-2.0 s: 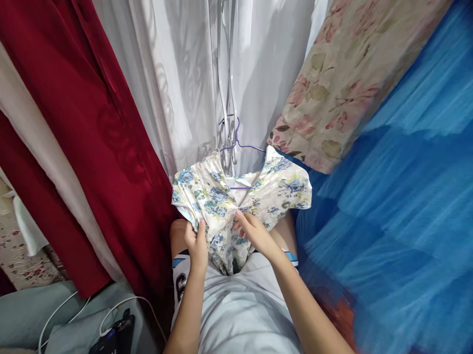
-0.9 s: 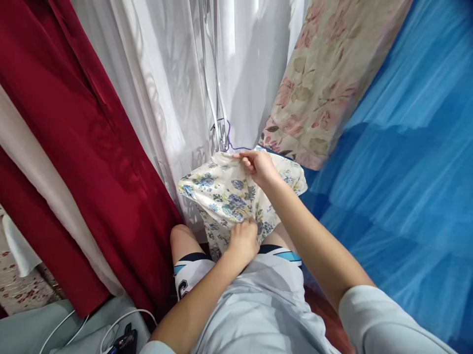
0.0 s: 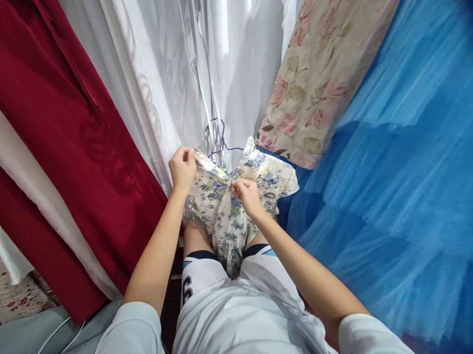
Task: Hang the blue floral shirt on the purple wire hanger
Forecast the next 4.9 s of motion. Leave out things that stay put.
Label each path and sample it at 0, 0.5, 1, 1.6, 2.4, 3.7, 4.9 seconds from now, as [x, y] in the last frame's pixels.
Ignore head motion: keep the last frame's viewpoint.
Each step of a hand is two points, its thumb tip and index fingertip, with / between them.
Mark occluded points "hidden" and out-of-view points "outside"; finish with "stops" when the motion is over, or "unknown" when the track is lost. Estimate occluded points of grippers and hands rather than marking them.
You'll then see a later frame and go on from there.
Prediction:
blue floral shirt: [236, 202] [243, 210] [253, 231] [228, 243] [224, 216] [241, 207] hidden
left hand: [193, 153]/[196, 155] [196, 205]/[199, 207] [252, 214]/[258, 216] [238, 208]/[239, 209] [180, 200]/[181, 199] [194, 169]/[191, 169] unknown
right hand: [236, 183]/[236, 193] [253, 205]/[252, 212] [240, 236]/[235, 223] [240, 217]/[235, 216] [254, 178]/[252, 177] unknown

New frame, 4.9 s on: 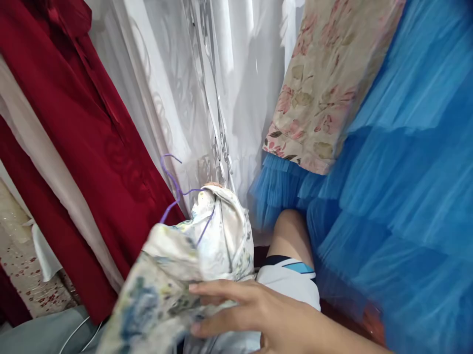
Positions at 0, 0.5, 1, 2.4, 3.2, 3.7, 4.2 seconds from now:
blue floral shirt: hidden hidden hidden [224, 213] [227, 220] [226, 208] [250, 231]
right hand: outside/[202, 332] [229, 299]/[215, 293] [239, 246]/[241, 241] [225, 199]/[231, 209] [221, 175]/[226, 182] [223, 203]/[228, 208] [245, 225]/[247, 227]

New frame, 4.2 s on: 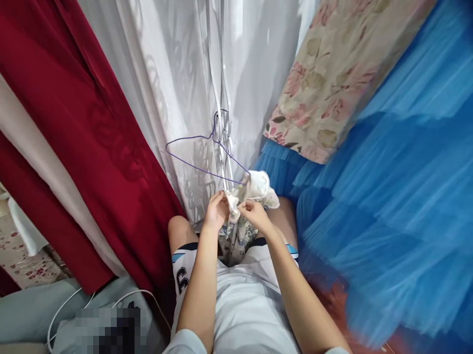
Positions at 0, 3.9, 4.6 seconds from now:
blue floral shirt: [245, 214] [228, 197] [235, 198]
purple wire hanger: [210, 154] [252, 137] [232, 144]
right hand: [240, 209]/[243, 211] [274, 178]/[281, 159] [252, 215]/[251, 212]

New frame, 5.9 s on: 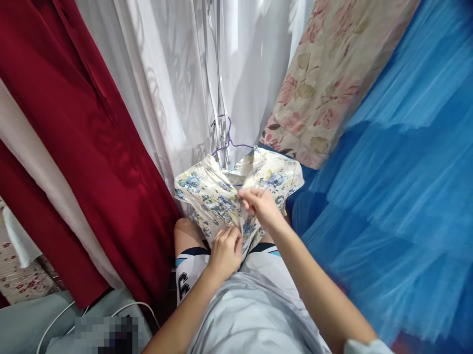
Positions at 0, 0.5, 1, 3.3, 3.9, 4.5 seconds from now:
blue floral shirt: [235, 197] [234, 204] [234, 191] [257, 240] [222, 210] [219, 213]
left hand: [240, 240]/[241, 243] [222, 176]/[224, 166] [170, 161]/[174, 163] [205, 280]/[213, 261] [181, 178]/[182, 182] [178, 181]/[181, 180]
right hand: [239, 192]/[240, 201] [232, 165]/[233, 174] [234, 193]/[239, 201] [292, 191]/[284, 201] [250, 180]/[247, 178] [242, 183]/[248, 188]

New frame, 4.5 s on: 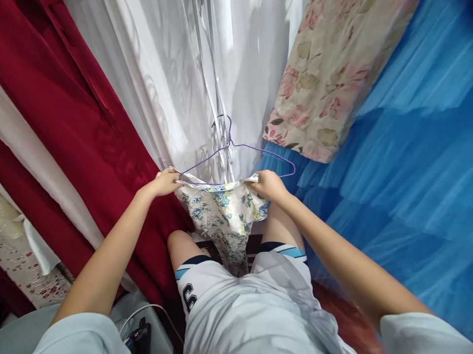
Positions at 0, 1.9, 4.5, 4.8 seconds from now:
blue floral shirt: [225, 214] [235, 204] [220, 211] [221, 204]
left hand: [183, 185]/[185, 184] [184, 167]/[183, 168] [188, 241]/[209, 228] [231, 241]/[223, 228]
right hand: [247, 182]/[254, 187] [277, 162]/[268, 177] [232, 231]/[238, 237] [234, 237]/[239, 241]

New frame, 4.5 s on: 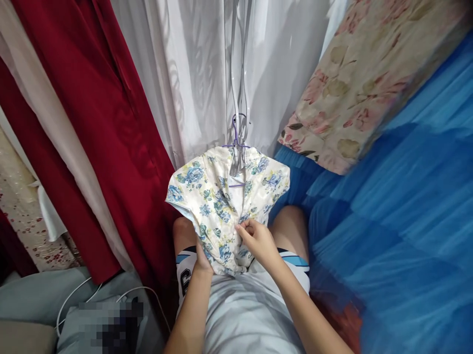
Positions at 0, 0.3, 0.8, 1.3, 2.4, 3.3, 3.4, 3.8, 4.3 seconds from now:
blue floral shirt: [228, 205] [230, 199] [231, 201] [232, 200] [229, 200] [241, 220] [247, 226] [267, 243] [250, 205]
left hand: [194, 228]/[214, 219] [235, 235]/[228, 222] [219, 230]/[207, 222] [248, 239]/[249, 241] [244, 160]/[244, 165] unknown
right hand: [237, 226]/[242, 233] [239, 232]/[243, 237] [241, 232]/[246, 239] [246, 184]/[250, 191] [243, 164]/[244, 169] [242, 224]/[243, 221] [236, 229]/[235, 216] [267, 227]/[273, 233] [261, 153]/[264, 154]

